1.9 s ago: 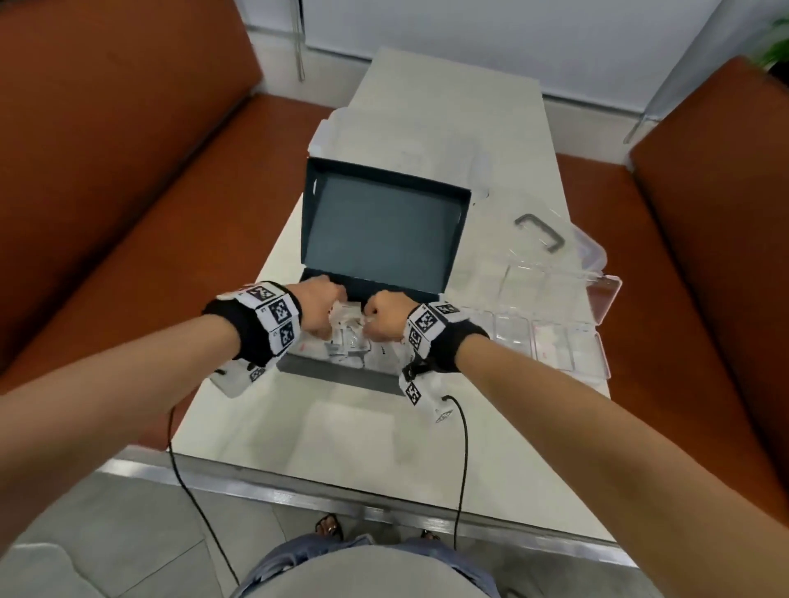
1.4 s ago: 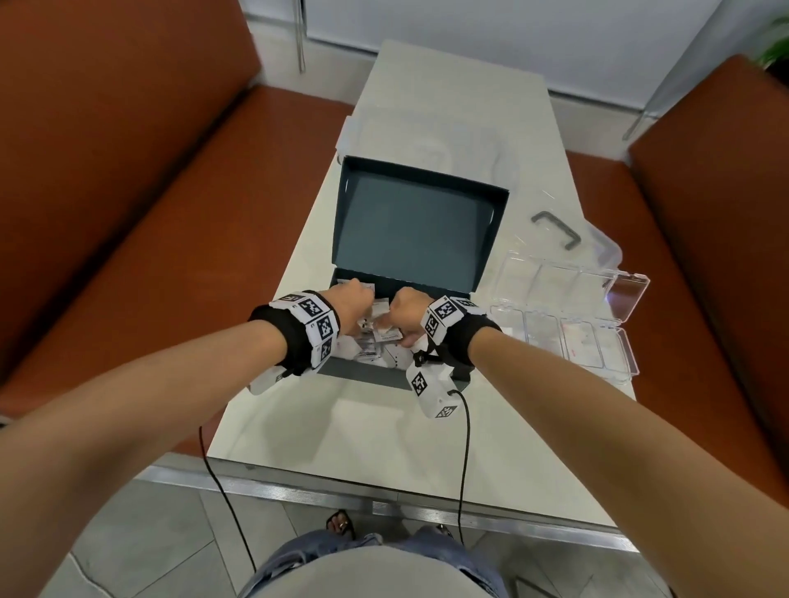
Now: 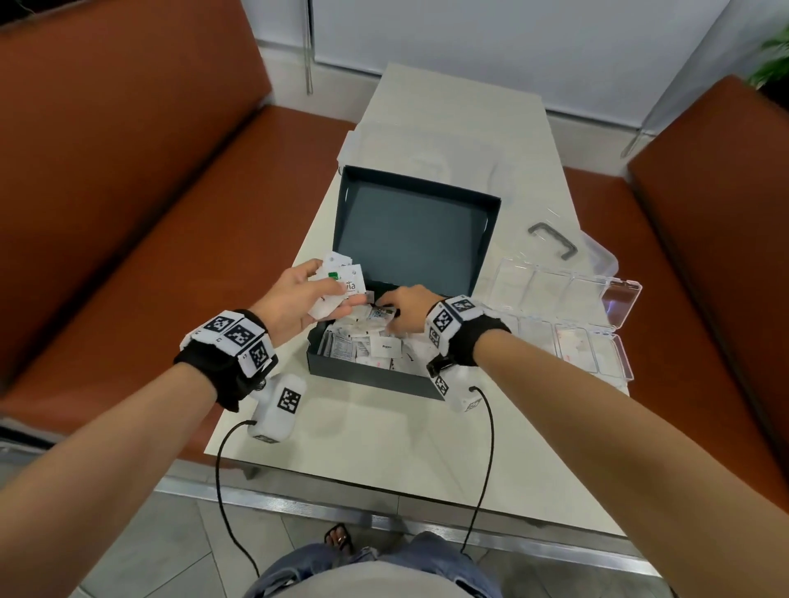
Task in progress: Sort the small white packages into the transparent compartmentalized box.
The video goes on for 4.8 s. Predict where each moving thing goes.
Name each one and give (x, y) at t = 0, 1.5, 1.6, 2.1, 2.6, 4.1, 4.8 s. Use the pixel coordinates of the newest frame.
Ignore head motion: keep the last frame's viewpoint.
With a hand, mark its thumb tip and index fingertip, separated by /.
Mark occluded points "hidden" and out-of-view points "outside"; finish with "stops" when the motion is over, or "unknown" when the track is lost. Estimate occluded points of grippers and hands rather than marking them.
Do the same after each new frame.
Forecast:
bunch of small white packets: (338, 282) (517, 291) (513, 284) (503, 289) (500, 294) (524, 326) (506, 319)
white Stevia packet: hidden (541, 317) (547, 318) (524, 348) (524, 348) hidden hidden
white Stevia packet: hidden hidden hidden hidden hidden (548, 312) (539, 343)
left hand: (347, 289)/(343, 269) (547, 305)/(530, 314) (543, 295)/(529, 301) (526, 293)/(527, 306) (519, 300)/(524, 312) (537, 294)/(558, 301) (518, 292)/(536, 299)
right hand: (389, 327)/(379, 303) (548, 307)/(541, 296) (561, 312)/(554, 300) (543, 332)/(533, 332) (538, 327)/(535, 329) (529, 323)/(532, 283) (546, 323)/(542, 331)

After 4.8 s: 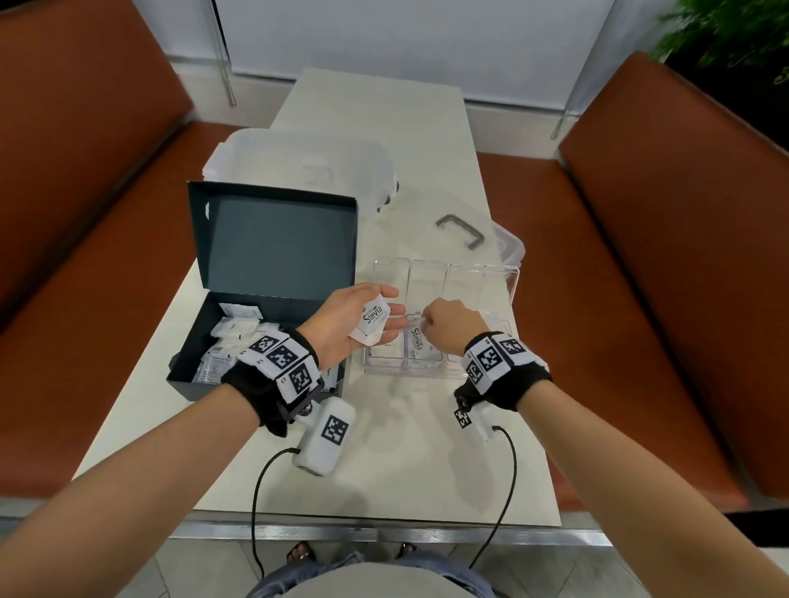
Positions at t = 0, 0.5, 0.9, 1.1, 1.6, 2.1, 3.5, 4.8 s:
bunch of small white packets: (371, 321) (356, 323) (354, 325) (354, 325) (353, 327) (362, 327) (363, 335) (417, 303)
white Stevia packet: hidden hidden hidden hidden hidden (366, 320) (417, 344) (418, 350)
left hand: (379, 291)/(400, 297) (362, 293)/(384, 298) (362, 294)/(383, 299) (361, 294)/(381, 298) (359, 296)/(380, 301) (368, 305)/(391, 302) (391, 313)/(389, 314) (428, 302)/(407, 261)
right hand: (428, 318)/(429, 326) (431, 331)/(419, 324) (425, 338)/(424, 332) (424, 341)/(420, 336) (434, 335)/(425, 331) (433, 314)/(419, 310) (430, 334)/(423, 323) (427, 288)/(427, 289)

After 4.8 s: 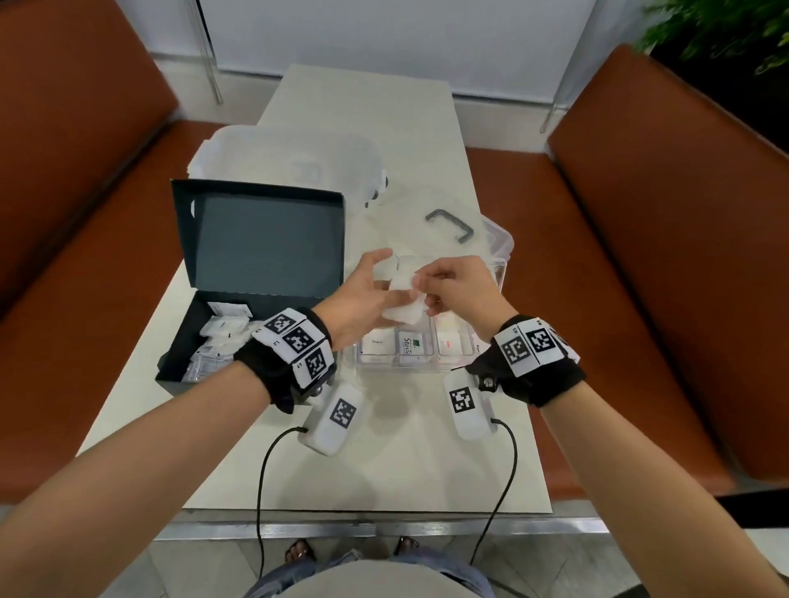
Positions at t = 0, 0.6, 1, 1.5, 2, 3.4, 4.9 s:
bunch of small white packets: (404, 296) (377, 333) (379, 338) stops
left hand: (416, 295)/(395, 255) (368, 310)/(372, 313) (374, 328)/(377, 316) (370, 330)/(380, 341) (318, 297)/(316, 293) (248, 355)/(254, 320) (268, 239)/(286, 242)
right hand: (415, 282)/(415, 283) (418, 333)/(414, 338) (410, 356)/(408, 353) (410, 356)/(408, 354) (352, 286)/(345, 291) (264, 356)/(268, 346) (279, 258)/(283, 242)

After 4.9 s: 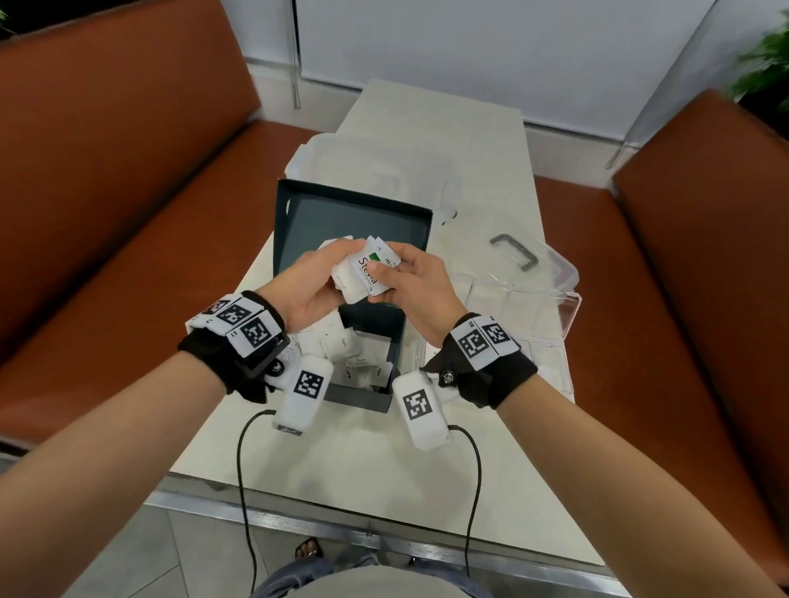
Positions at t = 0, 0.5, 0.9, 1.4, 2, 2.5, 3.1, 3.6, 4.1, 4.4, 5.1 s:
bunch of small white packets: (362, 269) (408, 295) (423, 306) (434, 315) (458, 319) (434, 320) (428, 322) (439, 326) (426, 325) (423, 329) (426, 332)
white Stevia packet: hidden hidden (464, 312) (492, 349) (480, 366) hidden hidden hidden hidden hidden hidden
white Stevia packet: hidden hidden hidden hidden (478, 318) (473, 362) (472, 358) (478, 365) (478, 365) hidden hidden
white Stevia packet: hidden hidden hidden hidden hidden hidden hidden (452, 326) (486, 334) (475, 363) (467, 360)
left hand: (365, 246)/(378, 251) (426, 294)/(438, 283) (445, 314)/(452, 294) (452, 319)/(459, 303) (478, 317)/(479, 319) (455, 312)/(457, 318) (452, 312)/(451, 318) (463, 311)/(470, 317) (452, 300)/(452, 313) (448, 304)/(449, 317) (451, 307)/(451, 320)
right hand: (373, 265)/(375, 250) (423, 294)/(437, 268) (476, 308)/(473, 308) (496, 335)/(493, 331) (478, 308)/(477, 299) (484, 347)/(475, 345) (460, 356)/(460, 338) (468, 304)/(462, 309) (499, 319)/(493, 319) (481, 344)/(472, 344) (459, 363)/(462, 353)

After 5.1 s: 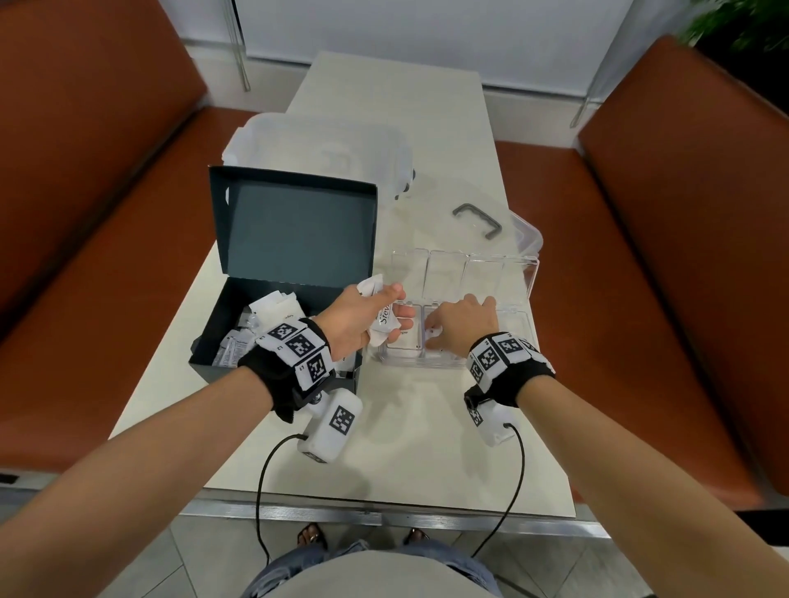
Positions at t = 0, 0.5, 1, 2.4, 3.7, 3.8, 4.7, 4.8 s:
bunch of small white packets: (381, 312) (378, 311) (404, 302) (383, 312) stops
left hand: (403, 284)/(405, 296) (391, 269)/(402, 295) (424, 279)/(435, 286) (397, 284)/(411, 303) stops
right hand: (424, 339)/(427, 329) (425, 336)/(429, 314) (411, 303)/(416, 282) (422, 340)/(427, 327) (428, 341)/(429, 331) (427, 342)/(432, 333) (435, 342)/(434, 334) (435, 340)/(434, 331)

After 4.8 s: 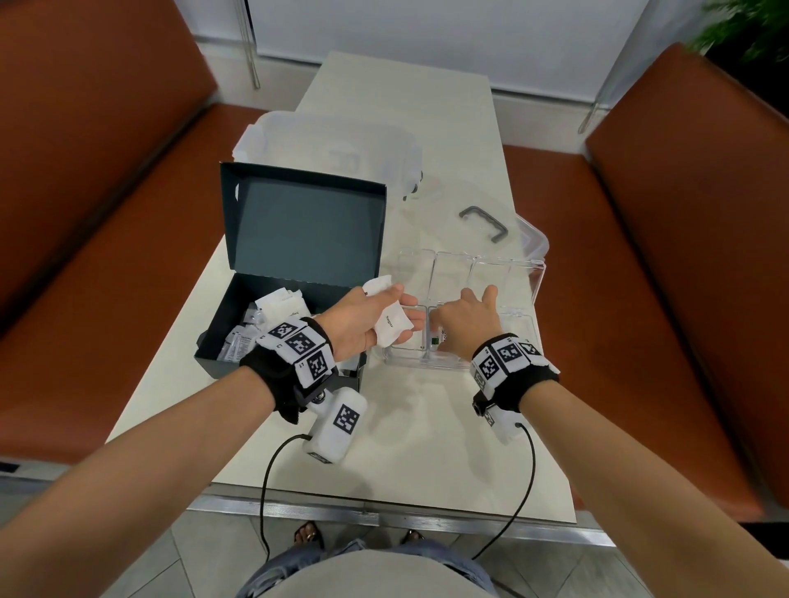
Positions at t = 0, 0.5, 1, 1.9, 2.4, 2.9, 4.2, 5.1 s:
bunch of small white packets: (390, 314) (390, 312) (401, 274) (350, 291) (375, 299) (410, 289) (417, 336) hidden
plain white packet: hidden (394, 319) (437, 300) (409, 330) (406, 336) (410, 335) hidden hidden
left hand: (402, 286)/(416, 305) (405, 275)/(417, 303) (433, 290)/(435, 282) (372, 289)/(373, 303) (372, 264)/(400, 290) (423, 302)/(416, 292) (418, 344)/(412, 324) (292, 306)/(289, 297)
right hand: (439, 341)/(438, 333) (462, 305)/(444, 307) (439, 291)/(443, 289) (416, 309)/(410, 311) (402, 327)/(402, 318) (429, 280)/(423, 278) (452, 328)/(442, 329) (321, 294)/(310, 297)

